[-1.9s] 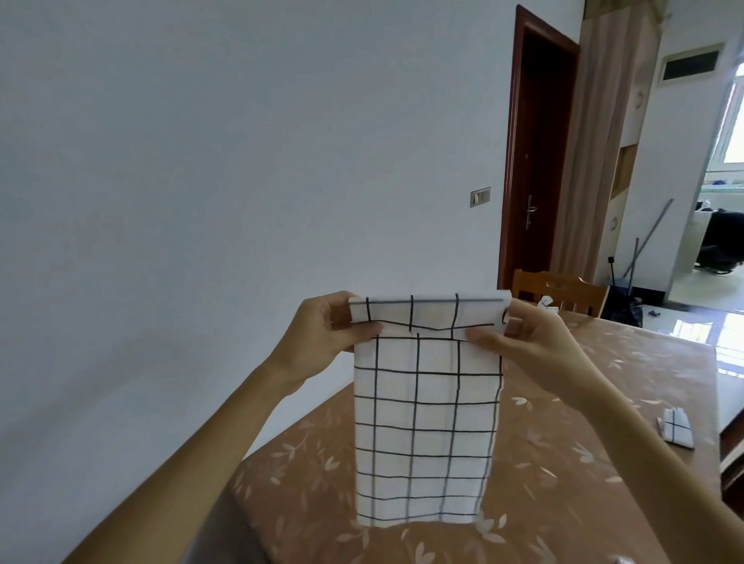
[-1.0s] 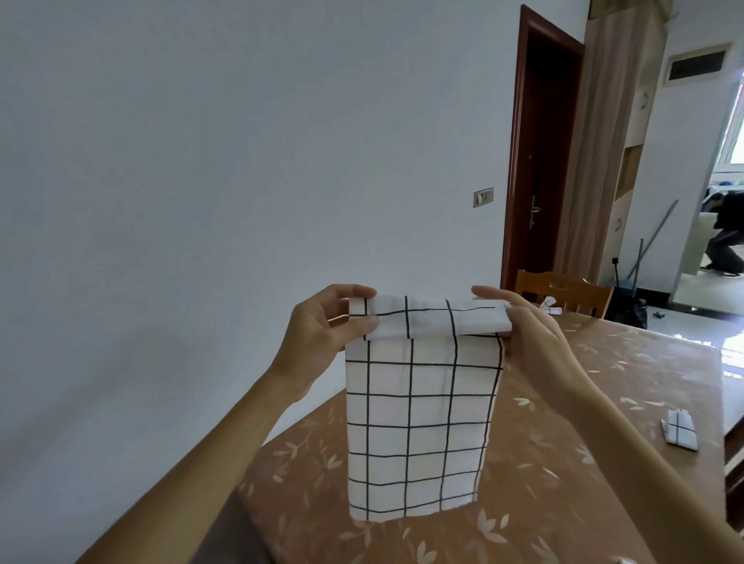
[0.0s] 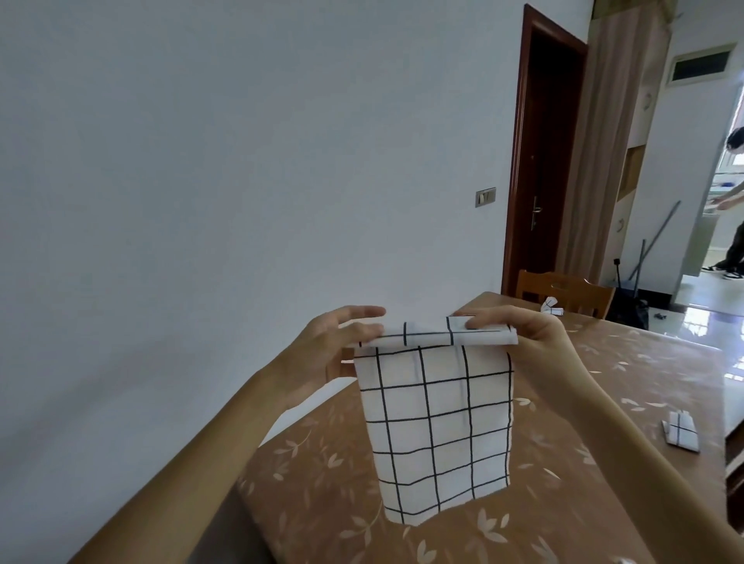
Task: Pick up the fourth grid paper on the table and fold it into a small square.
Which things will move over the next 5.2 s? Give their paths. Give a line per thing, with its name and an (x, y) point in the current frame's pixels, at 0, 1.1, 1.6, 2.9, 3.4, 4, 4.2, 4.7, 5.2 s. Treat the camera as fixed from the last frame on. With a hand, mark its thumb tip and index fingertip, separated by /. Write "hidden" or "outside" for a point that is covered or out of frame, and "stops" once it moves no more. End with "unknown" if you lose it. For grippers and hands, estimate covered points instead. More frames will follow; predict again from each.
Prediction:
white grid-patterned cloth: (437, 413) (416, 394) (432, 415) (433, 380) (425, 370) (421, 356) (427, 375) (426, 404) (420, 498)
left hand: (380, 328)/(389, 315) (367, 317)/(367, 309) (381, 330)/(387, 329) (369, 345)/(380, 332) (370, 348)/(368, 319) (362, 366)/(380, 351) (349, 334)/(378, 364) (410, 423)/(410, 402) (412, 502)/(410, 496)
right hand: (482, 335)/(467, 327) (458, 345)/(453, 318) (473, 348)/(456, 335) (485, 336)/(468, 332) (497, 311)/(463, 315) (469, 355)/(457, 342) (480, 368)/(464, 372) (464, 382)/(429, 400) (428, 441)/(417, 456)

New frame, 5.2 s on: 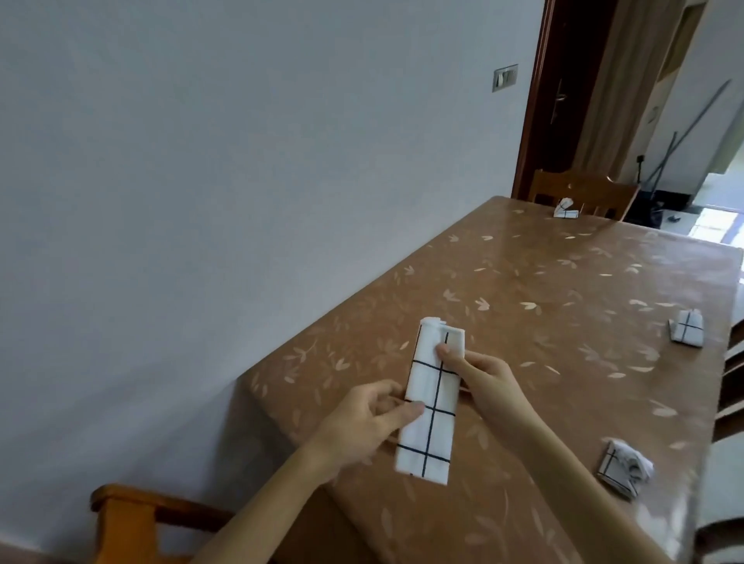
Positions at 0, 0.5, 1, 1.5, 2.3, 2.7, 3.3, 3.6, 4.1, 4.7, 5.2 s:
white grid-patterned cloth: (431, 400) (413, 430) (398, 430) (379, 462) (378, 462) (377, 462) (342, 456) stops
left hand: (423, 405)/(421, 399) (391, 410)/(401, 402) (392, 430)/(388, 418) (368, 469)/(373, 453) (365, 462)/(368, 436) (359, 466)/(365, 456) (329, 468)/(338, 443) (325, 464)/(333, 436) (361, 484)/(369, 472) outside (629, 502)/(621, 496)
right hand: (440, 346)/(428, 360) (426, 418)/(412, 410) (402, 436)/(400, 437) (379, 453)/(399, 470) (384, 473)/(397, 460) (386, 471)/(390, 452) (344, 470)/(349, 442) (334, 492)/(359, 466) (382, 486)/(400, 487) outside (694, 542)/(668, 511)

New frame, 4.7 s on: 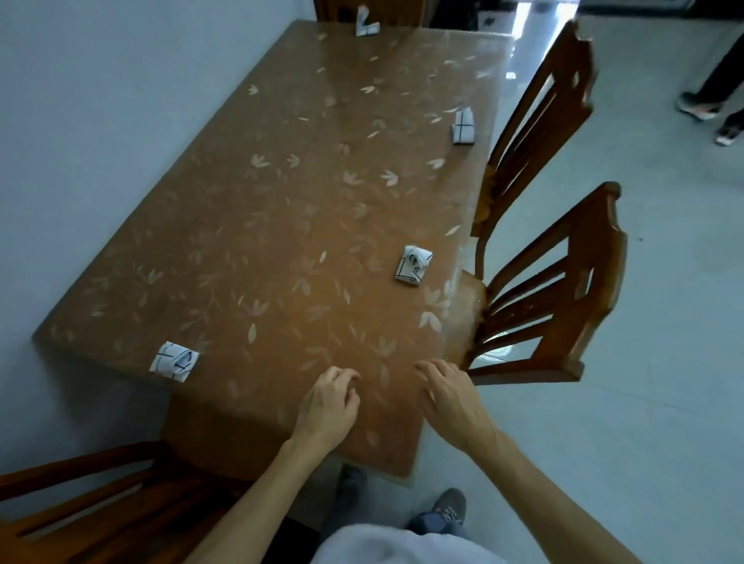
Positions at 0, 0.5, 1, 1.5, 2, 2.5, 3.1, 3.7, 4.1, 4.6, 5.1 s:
white grid-patterned cloth: (413, 265) (413, 265) (413, 267) (412, 242) (409, 265) (423, 281) (435, 267) (428, 273) stops
white grid-patterned cloth: (463, 127) (463, 127) (463, 127) (463, 127) (463, 127) (463, 127) (463, 127) (463, 127) (463, 127) (463, 127) (488, 115)
left hand: (354, 385)/(360, 372) (400, 290)/(399, 287) (405, 270)/(395, 261) (409, 252)/(411, 232) (383, 263)/(387, 254) (417, 288)/(418, 278) (432, 266)/(433, 261) (569, 186)/(565, 182) (563, 142)/(559, 138) (483, 129)/(467, 123) (476, 111)/(472, 110)
right hand: (426, 396)/(418, 372) (437, 297)/(424, 284) (418, 260)/(418, 248) (418, 241)/(423, 229) (412, 286)/(402, 278) (442, 292)/(431, 274) (456, 249)/(449, 246) (620, 159)/(604, 159) (600, 118)/(585, 117) (528, 92)/(514, 97) (499, 92)/(480, 90)

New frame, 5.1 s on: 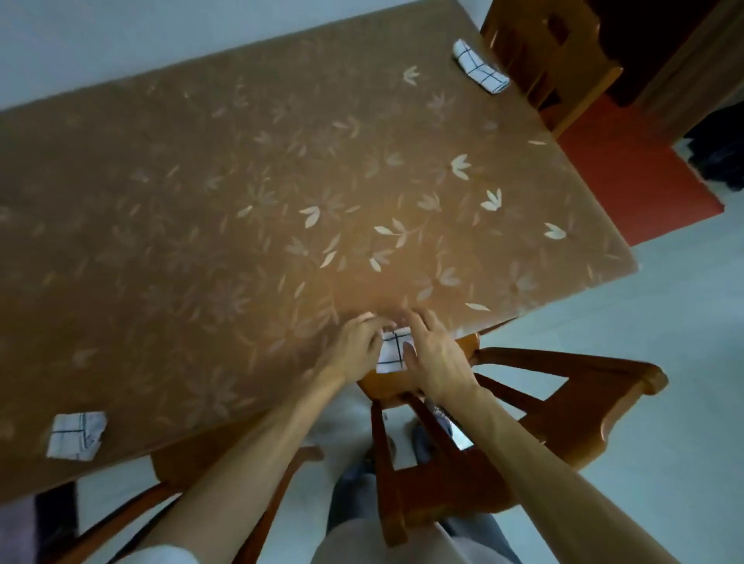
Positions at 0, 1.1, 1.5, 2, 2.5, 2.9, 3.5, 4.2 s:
white grid-patterned cloth: (394, 349) (388, 319) (395, 334) (404, 328) stops
left hand: (375, 330)/(389, 320) (377, 341)/(380, 321) (379, 346)/(383, 328) (417, 319)/(421, 304) (622, 242)/(623, 232) (644, 144)/(634, 154) (529, 81)/(526, 82) (486, 72)/(463, 86)
right hand: (412, 346)/(401, 316) (415, 333)/(402, 320) (417, 334)/(398, 313) (480, 307)/(461, 288) (680, 221)/(669, 223) (686, 164)/(661, 166) (558, 51)/(540, 57) (475, 55)/(453, 43)

